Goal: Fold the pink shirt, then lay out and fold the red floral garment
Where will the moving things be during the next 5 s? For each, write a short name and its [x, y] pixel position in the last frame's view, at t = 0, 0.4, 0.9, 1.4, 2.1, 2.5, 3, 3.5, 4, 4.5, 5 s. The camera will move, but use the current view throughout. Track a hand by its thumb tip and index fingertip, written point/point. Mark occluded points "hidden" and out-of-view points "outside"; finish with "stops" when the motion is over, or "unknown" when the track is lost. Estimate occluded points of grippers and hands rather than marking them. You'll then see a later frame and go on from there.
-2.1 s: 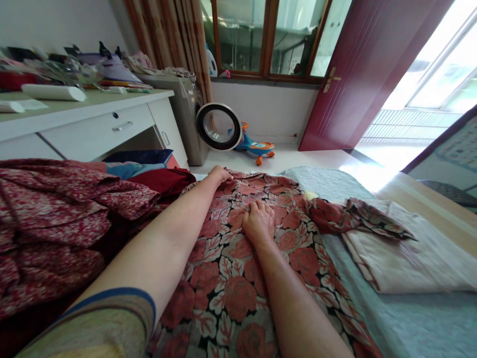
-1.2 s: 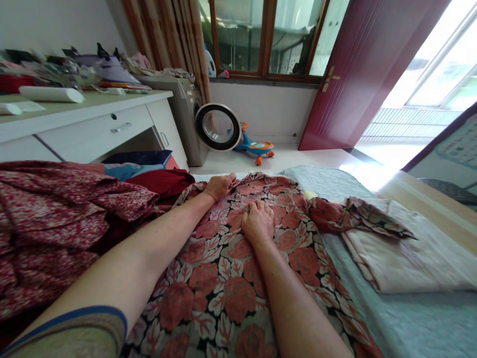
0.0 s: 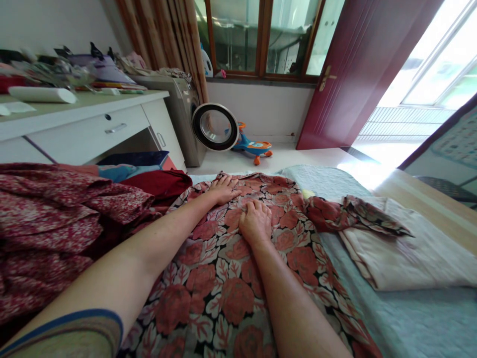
left hand: [240, 193]/[237, 181] [247, 175]/[252, 173] [256, 182]/[256, 171] [257, 187]/[260, 183] [253, 186]/[256, 182] [254, 189]/[259, 180] [254, 180]/[256, 170] [264, 186]/[262, 177] [230, 186]/[228, 176] [204, 188]/[202, 187] [201, 177]/[199, 181]
right hand: [245, 212]/[245, 206] [248, 212]/[248, 204] [264, 206]/[260, 198] [262, 207]/[259, 200] [260, 208]/[257, 201] [259, 208]/[256, 201] [258, 208]/[254, 202] [261, 208]/[257, 201] [254, 210]/[250, 205] stops

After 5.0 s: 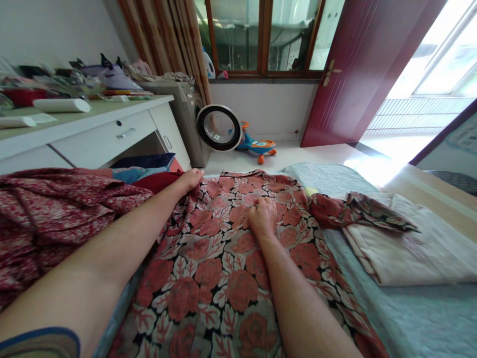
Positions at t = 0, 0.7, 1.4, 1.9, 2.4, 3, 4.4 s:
red rose-print floral garment: [240, 241] [240, 241] [240, 239] [241, 241] [240, 243] [240, 247] [237, 267]
left hand: [206, 177]/[204, 180] [212, 189]/[209, 184] [206, 183]/[200, 180] [221, 197]/[221, 192] [216, 209]/[218, 201] [210, 209]/[211, 201] [207, 237]/[208, 221]
right hand: [257, 208]/[253, 204] [256, 208]/[252, 204] [256, 209]/[253, 205] [255, 209]/[252, 206] [255, 209]/[254, 204] [262, 207]/[268, 197] unknown

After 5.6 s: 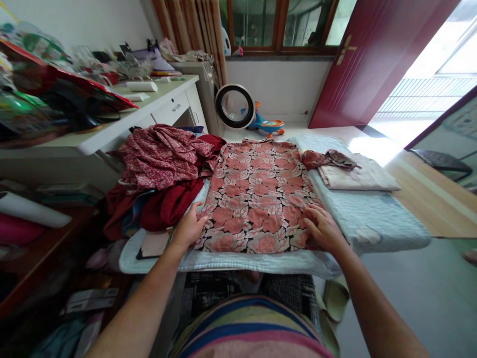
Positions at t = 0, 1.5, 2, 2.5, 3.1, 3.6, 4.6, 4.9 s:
left hand: [206, 216]/[203, 203] [258, 243]/[261, 248] [257, 240]/[259, 243] [261, 255]/[260, 255] [206, 224]/[210, 219] [219, 224]/[219, 221] [289, 244]/[291, 228] [291, 247]/[292, 229]
right hand: [304, 220]/[301, 211] [313, 240]/[308, 243] [315, 241]/[311, 243] [325, 242]/[320, 242] [333, 234]/[329, 238] [340, 234]/[332, 227] [329, 217]/[326, 217] [327, 213]/[325, 214]

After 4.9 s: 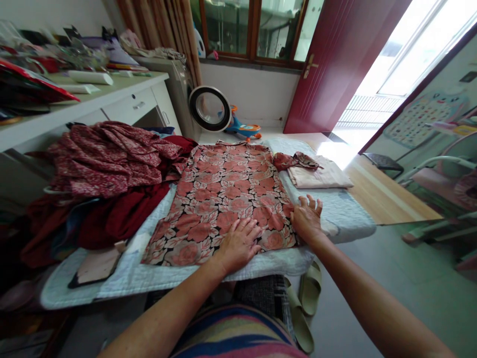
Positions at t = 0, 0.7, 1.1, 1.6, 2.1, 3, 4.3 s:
left hand: [260, 248]/[262, 230] [263, 239]/[263, 228] [262, 238]/[265, 225] [261, 239]/[265, 225] [261, 239]/[265, 224] [257, 230]/[256, 217] [210, 219]/[207, 206]
right hand: [294, 212]/[294, 212] [288, 207]/[292, 209] [292, 205]/[294, 203] [299, 222]/[293, 220] [295, 234]/[290, 234] [257, 217]/[257, 209] [258, 218]/[258, 209]

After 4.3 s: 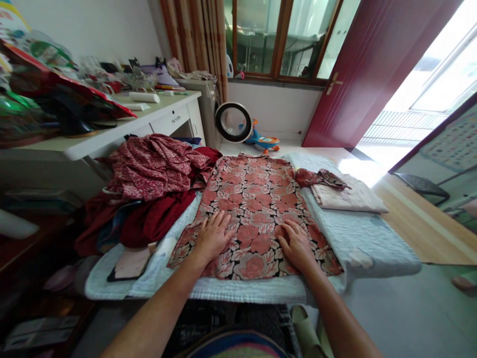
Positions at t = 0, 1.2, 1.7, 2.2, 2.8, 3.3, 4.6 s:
left hand: [231, 230]/[229, 216] [242, 243]/[242, 225] [238, 241]/[242, 231] [238, 240]/[239, 230] [200, 230]/[197, 230] [251, 193]/[249, 185] [248, 191]/[239, 182]
right hand: [280, 236]/[280, 226] [291, 235]/[288, 226] [290, 252]/[286, 241] [279, 243]/[275, 237] [259, 199]/[258, 199] [258, 196]/[258, 197] [282, 192]/[283, 192]

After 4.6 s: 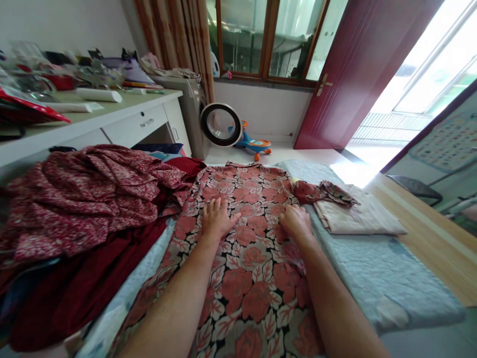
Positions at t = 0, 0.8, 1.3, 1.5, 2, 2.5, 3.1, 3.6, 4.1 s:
right hand: [280, 213]/[281, 212] [278, 206]/[282, 198] [276, 208]/[278, 202] [265, 209]/[265, 201] [275, 207]/[278, 202] [247, 198]/[249, 190] [264, 194]/[264, 189] [257, 197]/[256, 193] [257, 197]/[256, 193]

